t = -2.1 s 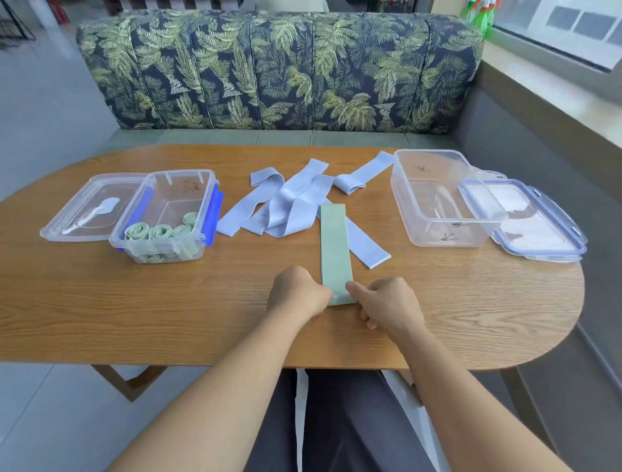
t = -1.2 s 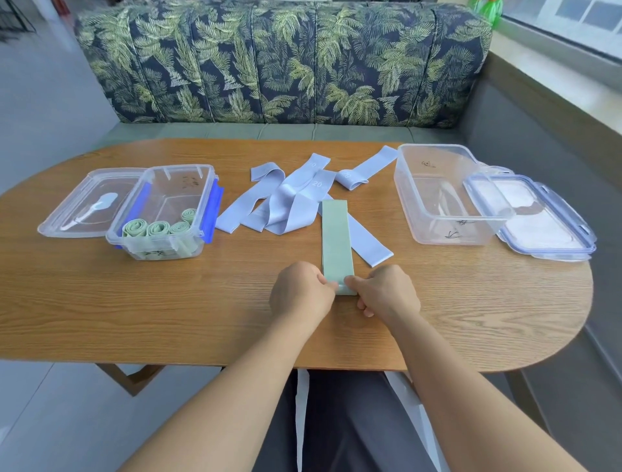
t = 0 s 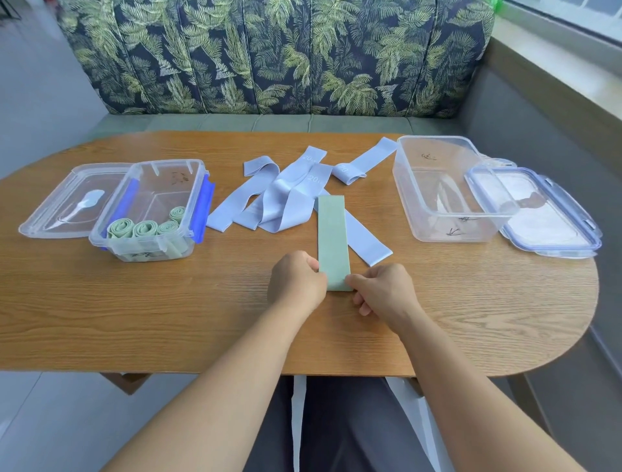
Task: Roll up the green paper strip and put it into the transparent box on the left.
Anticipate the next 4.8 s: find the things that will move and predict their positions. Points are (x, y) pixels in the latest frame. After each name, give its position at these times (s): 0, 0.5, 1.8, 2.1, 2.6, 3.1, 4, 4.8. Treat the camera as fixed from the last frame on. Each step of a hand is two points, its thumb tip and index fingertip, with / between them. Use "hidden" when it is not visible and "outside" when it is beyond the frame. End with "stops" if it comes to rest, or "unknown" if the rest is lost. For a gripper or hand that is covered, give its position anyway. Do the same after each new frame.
green paper strip: (333, 243) (334, 241) (340, 261) (342, 269) (341, 267) (339, 265) (340, 260) (340, 256)
left hand: (317, 272)/(318, 265) (323, 271)/(329, 270) (322, 290)/(326, 295) (327, 294)/(329, 288) (328, 288)/(327, 301) (321, 286)/(324, 283) (330, 280)/(334, 284) (334, 276)/(340, 275)
right hand: (350, 280)/(355, 295) (353, 273)/(355, 292) (357, 294)/(358, 308) (359, 299)/(362, 319) (355, 293)/(356, 299) (358, 293)/(353, 297) (356, 279)/(363, 298) (356, 268)/(362, 291)

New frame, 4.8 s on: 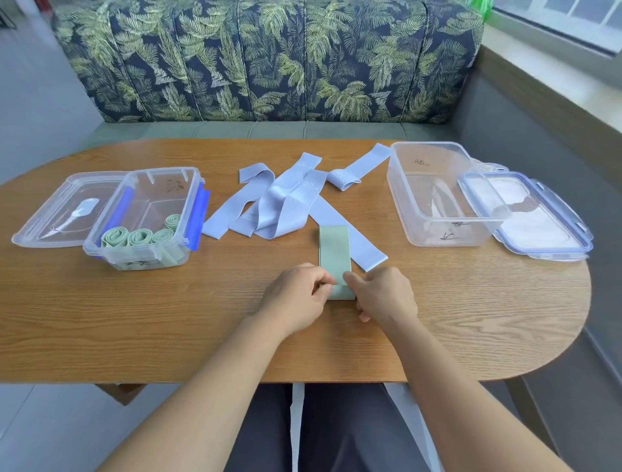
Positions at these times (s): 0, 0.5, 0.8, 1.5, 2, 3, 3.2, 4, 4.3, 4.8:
green paper strip: (335, 262) (335, 261) (336, 259) (334, 254) (335, 252) (336, 277) (335, 274) (333, 269) (333, 270) (332, 264)
left hand: (329, 282)/(336, 281) (330, 278)/(331, 272) (327, 273)/(337, 256) (318, 262)/(327, 246) (323, 256)/(328, 254) (319, 283)/(320, 282) (320, 275)/(323, 281) (323, 269)/(320, 271) (322, 274)/(316, 267) (330, 268)/(325, 260)
right hand: (352, 274)/(357, 297) (343, 281)/(352, 288) (342, 277)/(355, 288) (341, 255)/(355, 275) (347, 261)/(352, 281) (347, 284)/(356, 303) (346, 274)/(357, 293) (351, 274)/(347, 284) (351, 274)/(346, 280) (349, 253)/(354, 279)

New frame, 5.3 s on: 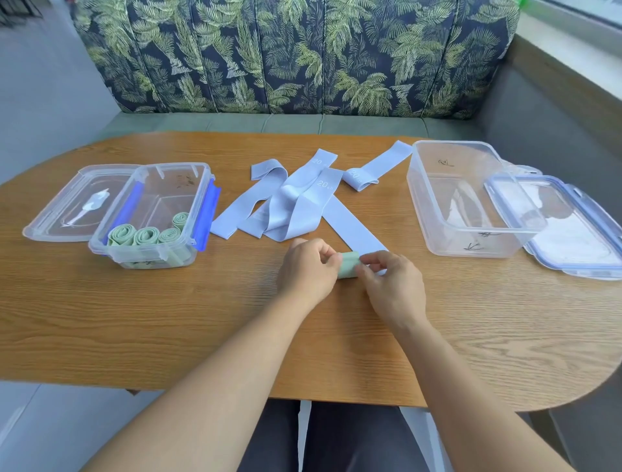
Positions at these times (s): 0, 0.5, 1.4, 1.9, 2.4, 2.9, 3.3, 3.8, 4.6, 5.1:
green paper strip: (348, 265) (343, 261) (232, 260) (228, 264) (238, 263) (234, 265) (198, 235) (195, 223) (208, 221) (197, 222)
left hand: (338, 253)/(335, 258) (350, 271)/(344, 258) (231, 262)/(223, 249) (238, 275)/(229, 262) (239, 281)/(251, 258) (225, 270)/(252, 260) (210, 245)/(226, 237) (197, 232)/(218, 220) (211, 227)/(222, 213) (200, 236)/(200, 198)
right hand: (361, 263)/(360, 258) (361, 260)/(359, 261) (237, 248)/(236, 219) (230, 245)/(232, 249) (243, 250)/(246, 259) (240, 247)/(238, 251) (196, 233)/(210, 233) (208, 221)/(204, 220) (224, 224)/(208, 235) (187, 206)/(199, 221)

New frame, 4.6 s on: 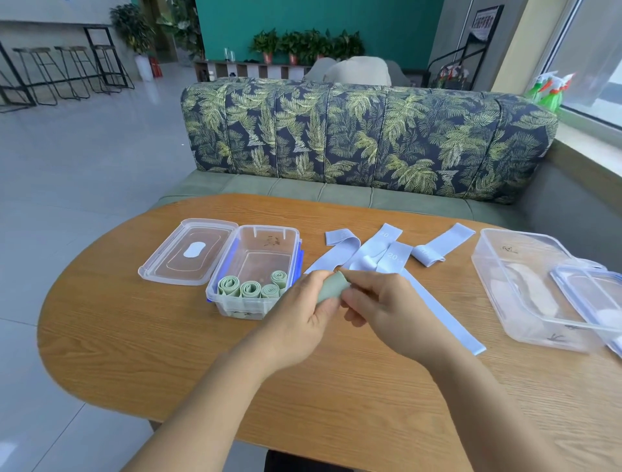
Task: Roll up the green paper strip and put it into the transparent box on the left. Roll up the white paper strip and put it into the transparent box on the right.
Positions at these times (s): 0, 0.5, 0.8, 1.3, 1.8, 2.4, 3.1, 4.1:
green paper strip: (332, 287) (325, 288) (295, 266) (256, 263) (261, 280) stops
left hand: (338, 293)/(344, 281) (328, 301)/(334, 269) (302, 273)/(302, 244) (251, 270)/(234, 244) (258, 278)/(240, 245) (258, 279)/(241, 247) (248, 274)/(248, 255) (295, 260)/(311, 246)
right hand: (348, 292)/(335, 300) (326, 274)/(328, 287) (300, 257)/(303, 264) (251, 252)/(263, 251) (249, 276)/(258, 261) (242, 279)/(264, 268) (257, 269)/(263, 268) (385, 257)/(382, 266)

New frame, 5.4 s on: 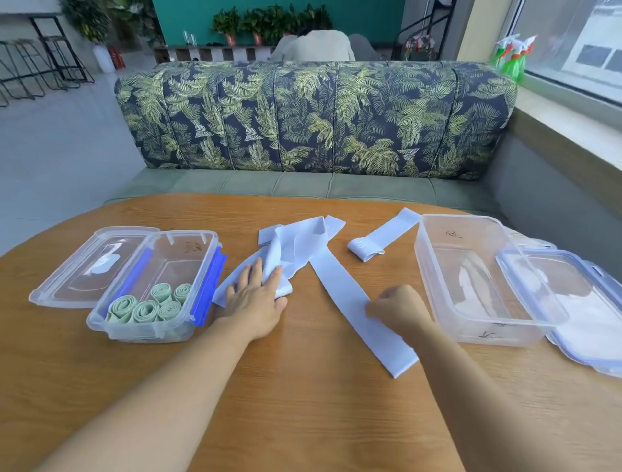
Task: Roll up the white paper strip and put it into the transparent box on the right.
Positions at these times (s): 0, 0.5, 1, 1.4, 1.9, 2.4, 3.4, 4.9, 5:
white paper strip: (358, 307) (387, 295) (385, 268) (346, 321) (351, 331) (354, 333) (354, 344) stops
bunch of white paper strips: (292, 248) (310, 254) (298, 265) stops
left hand: (282, 295)/(278, 263) (298, 309)/(311, 301) (349, 227)/(375, 241) (331, 267)/(339, 280) (334, 274)/(342, 278) (342, 347)/(354, 339) (358, 421)/(356, 427) (368, 413)/(364, 416) (367, 414)/(364, 417)
right hand: (373, 312)/(382, 308) (398, 277)/(395, 265) (395, 263)/(393, 251) (367, 348)/(364, 351) (392, 349)/(388, 358) (392, 361)/(381, 359) (379, 417)/(373, 421) (384, 417)/(391, 416) (390, 413)/(386, 419)

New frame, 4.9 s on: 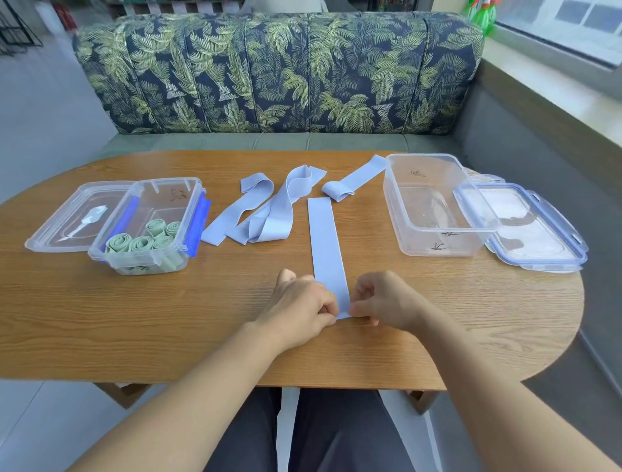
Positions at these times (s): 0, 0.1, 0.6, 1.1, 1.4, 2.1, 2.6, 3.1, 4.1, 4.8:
left hand: (340, 309)/(337, 312) (340, 309)/(337, 312) (337, 306)/(336, 314) (335, 299)/(333, 306) (333, 296)/(333, 304) (333, 309)/(339, 307) (330, 314)/(336, 315) (330, 293)/(328, 301) (319, 291)/(314, 298) (325, 294)/(320, 293)
right hand: (353, 311)/(358, 307) (358, 308)/(354, 310) (354, 316)/(357, 327) (351, 312)/(352, 316) (351, 314)/(358, 314) (348, 316)/(342, 310) (349, 308)/(344, 308) (349, 303)/(353, 307) (352, 293)/(354, 304) (346, 299)/(351, 307)

